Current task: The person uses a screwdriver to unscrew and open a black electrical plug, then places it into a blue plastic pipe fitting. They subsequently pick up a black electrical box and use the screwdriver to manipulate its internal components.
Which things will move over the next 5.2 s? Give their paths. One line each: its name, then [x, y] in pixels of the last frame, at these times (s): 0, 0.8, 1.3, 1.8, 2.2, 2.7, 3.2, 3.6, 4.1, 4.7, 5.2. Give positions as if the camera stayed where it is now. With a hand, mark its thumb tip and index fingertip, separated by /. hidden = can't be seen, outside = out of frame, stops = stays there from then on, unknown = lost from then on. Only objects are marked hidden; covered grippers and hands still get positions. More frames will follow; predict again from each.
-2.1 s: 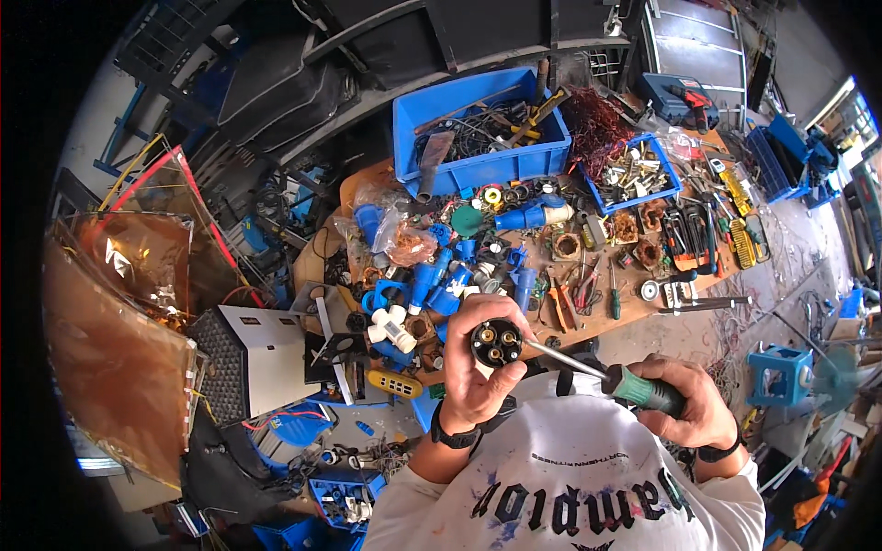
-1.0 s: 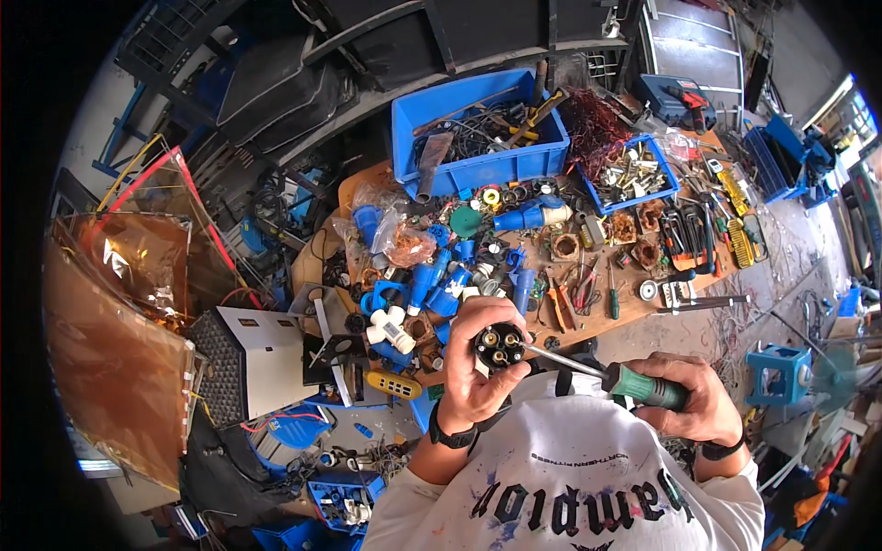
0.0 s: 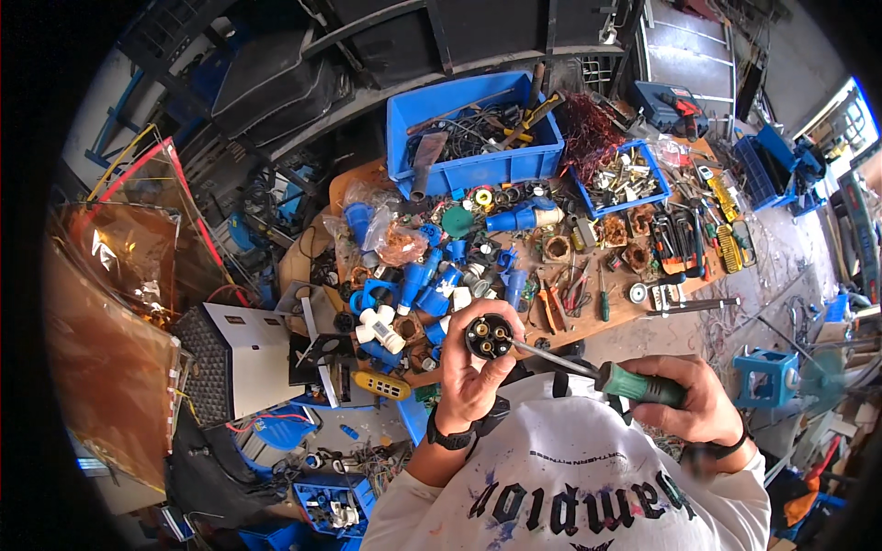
black round plug insert with brass terminals: [488, 336] [486, 339] [483, 331] [487, 329] [495, 327] [561, 325] [560, 362] [532, 345] [490, 334] [492, 334] [479, 338]
large green-handled screwdriver: [609, 379] [603, 384] [599, 365] [600, 359] [620, 342] [660, 285] [659, 310] [642, 308] [605, 330] stops
left hand: [514, 361]/[496, 302] [508, 360]/[491, 303] [506, 350]/[479, 295] [511, 348]/[484, 297] [523, 343]/[494, 294] [592, 329]/[557, 297] [585, 364]/[551, 344] [558, 348]/[523, 320] [516, 341]/[480, 308] [519, 348]/[483, 306] [510, 351]/[469, 303]
right hand: [638, 415]/[623, 368] [633, 419]/[616, 380] [630, 403]/[626, 354] [622, 402]/[625, 351] [657, 388]/[678, 331] [697, 307]/[698, 276] [702, 304]/[700, 273] [697, 308]/[700, 273] [679, 331]/[666, 314] [678, 350]/[686, 314] [649, 358]/[668, 316]

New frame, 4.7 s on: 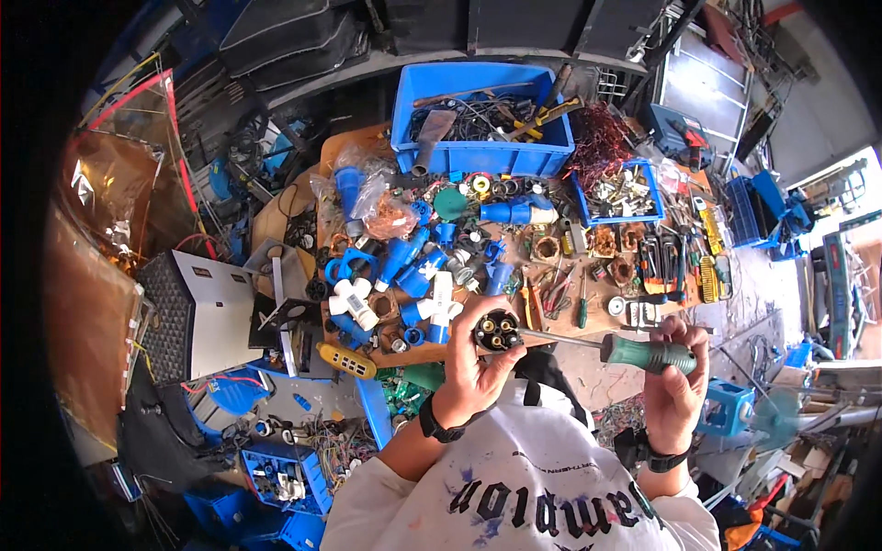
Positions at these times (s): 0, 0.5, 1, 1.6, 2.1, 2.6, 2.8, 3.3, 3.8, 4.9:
black round plug insert with brass terminals: [498, 331] [489, 334] [504, 332] [516, 337] [503, 340] [506, 343] [505, 344] [510, 345] [519, 351] [511, 356]
large green-handled screwdriver: [611, 349] [607, 346] [620, 345] [631, 352] [620, 350] [614, 352] [617, 353] [610, 358] [620, 358] [604, 371]
left hand: [524, 349]/[492, 299] [520, 351]/[483, 295] [536, 354]/[496, 291] [545, 361]/[513, 297] [534, 363]/[499, 299] [535, 364]/[499, 302] [535, 366]/[500, 302] [541, 366]/[507, 304] [549, 371]/[515, 308] [543, 379]/[513, 316]
right hand: [680, 372]/[686, 340] [647, 376]/[669, 338] [661, 377]/[681, 341] [691, 383]/[704, 334] [671, 378]/[692, 345] [684, 358]/[670, 344] [681, 372]/[684, 343] [670, 362]/[661, 355] [681, 366]/[679, 346] [629, 403]/[641, 368]

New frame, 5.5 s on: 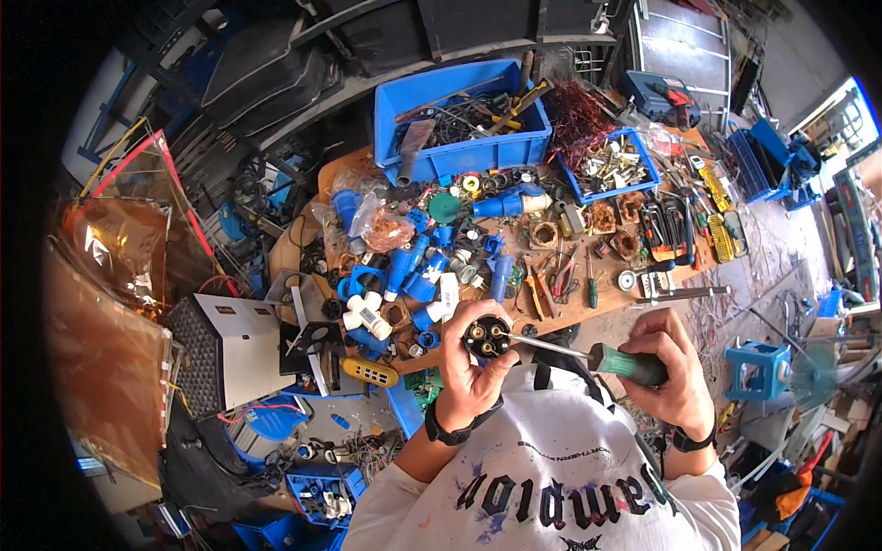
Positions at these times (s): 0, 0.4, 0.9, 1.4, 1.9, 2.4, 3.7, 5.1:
black round plug insert with brass terminals: [488, 337] [485, 331] [484, 305] [493, 295] [489, 301] [484, 300] [466, 265] [510, 235]
large green-handled screwdriver: [599, 358] [599, 354] [596, 343] [603, 319] [607, 313] [607, 307] [628, 290] [705, 268]
left hand: [517, 355]/[479, 297] [516, 351]/[478, 293] [503, 325]/[487, 275] [476, 290]/[500, 265] [472, 300]/[499, 270] [470, 304]/[490, 269] [473, 252]/[473, 241] [500, 207]/[510, 208]
right hand: [622, 381]/[626, 345] [619, 392]/[630, 347] [615, 384]/[629, 335] [645, 373]/[676, 319] [660, 346]/[693, 303] [680, 335]/[691, 301] [685, 312]/[702, 290] [744, 275]/[745, 256]

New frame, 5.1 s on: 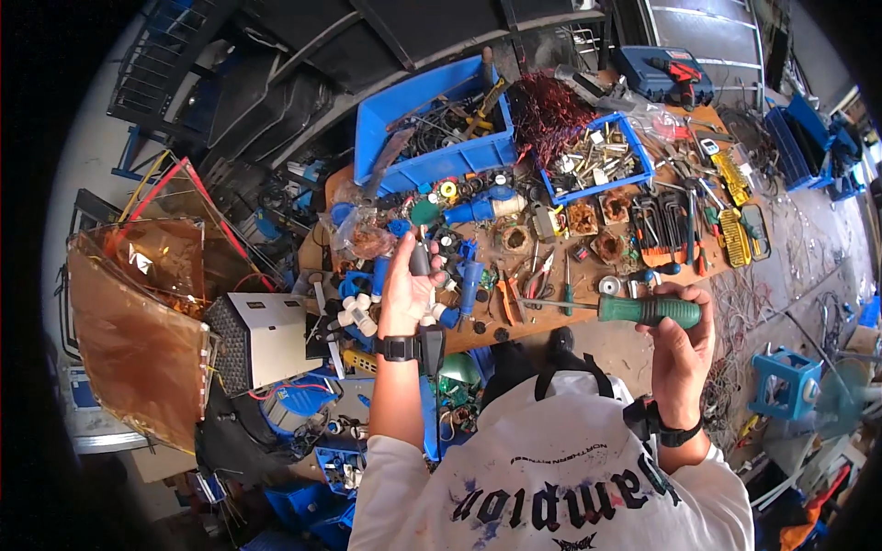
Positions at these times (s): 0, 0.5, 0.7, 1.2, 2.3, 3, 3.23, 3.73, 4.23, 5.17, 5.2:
black round plug insert with brass terminals: [419, 259] [436, 251] [445, 250] [524, 165] [474, 265] [501, 183] [545, 194] [524, 288] [490, 318] [465, 337] [465, 337]
large green-handled screwdriver: [609, 307] [619, 309] [631, 311] [676, 334] [642, 309] [664, 320] [693, 316] [668, 317] [642, 334] [620, 334] [620, 334]
left hand: [404, 235]/[423, 232] [425, 227]/[443, 237] [440, 224]/[453, 235] [527, 141]/[539, 162] [514, 278]/[477, 228] [510, 167]/[517, 168] [518, 146]/[567, 165] [492, 266]/[539, 243] [476, 323]/[503, 277] [458, 363]/[480, 293] [458, 363]/[479, 293]
right hand: [668, 321]/[685, 292] [676, 323]/[691, 298] [683, 327]/[699, 304] [714, 363]/[730, 349] [703, 325]/[715, 299] [714, 341]/[723, 324] [741, 348]/[746, 327] [746, 357]/[754, 310] [725, 376]/[739, 316] [703, 356]/[709, 308] [702, 355]/[708, 308]

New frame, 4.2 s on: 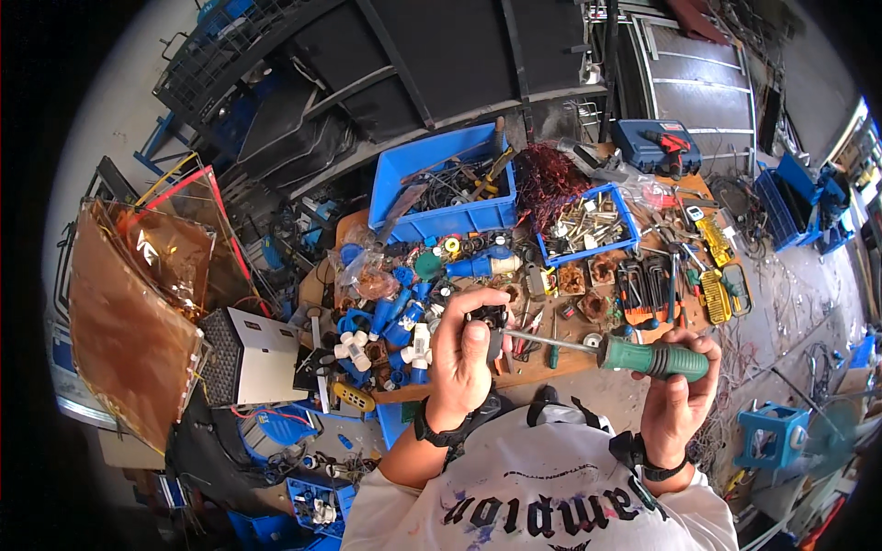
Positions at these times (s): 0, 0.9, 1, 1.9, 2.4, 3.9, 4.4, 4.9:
black round plug insert with brass terminals: [487, 328] [467, 340] [466, 341] [469, 355] [470, 365] [475, 381] [476, 384] [466, 388]
large green-handled screwdriver: [609, 353] [592, 357] [592, 357] [593, 375] [594, 387] [591, 385] [590, 384] [583, 389]
left hand: [477, 326]/[498, 301] [460, 356]/[480, 311] [460, 357]/[479, 311] [451, 359]/[483, 323] [453, 371]/[484, 337] [508, 413]/[483, 355] [521, 408]/[492, 365] [510, 412]/[477, 368]
right hand: [681, 382]/[694, 336] [662, 369]/[669, 334] [661, 369]/[668, 334] [649, 408]/[681, 369] [653, 426]/[684, 385] [663, 382]/[660, 365] [662, 372]/[652, 358] [638, 396]/[647, 361]

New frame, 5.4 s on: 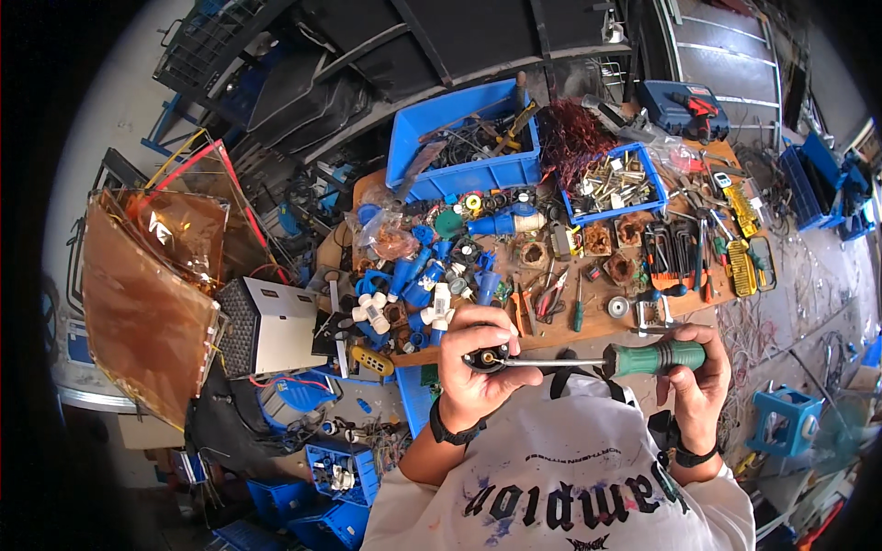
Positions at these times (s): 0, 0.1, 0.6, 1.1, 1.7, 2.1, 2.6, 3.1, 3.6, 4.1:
black round plug insert with brass terminals: [487, 355] [486, 352] [489, 350] [490, 356] [489, 358] [491, 355] [489, 352] [441, 351] [376, 341] [356, 320]
large green-handled screwdriver: [612, 361] [611, 359] [611, 363] [611, 376] [612, 375] [616, 375] [614, 362] [566, 353] [478, 351] [417, 341]
left hand: [546, 382]/[499, 332] [545, 379]/[498, 328] [546, 377]/[498, 324] [549, 384]/[500, 331] [547, 378]/[500, 332] [550, 376]/[502, 330] [547, 369]/[498, 325] [495, 362]/[447, 326] [417, 353]/[380, 322] [384, 332]/[362, 304]
right hand: [671, 371]/[681, 336] [671, 372]/[683, 336] [676, 381]/[683, 348] [683, 392]/[676, 365] [664, 404]/[685, 364] [671, 419]/[703, 348] [674, 399]/[694, 342] [620, 378]/[645, 333] [548, 346]/[549, 331] [469, 377]/[498, 326]

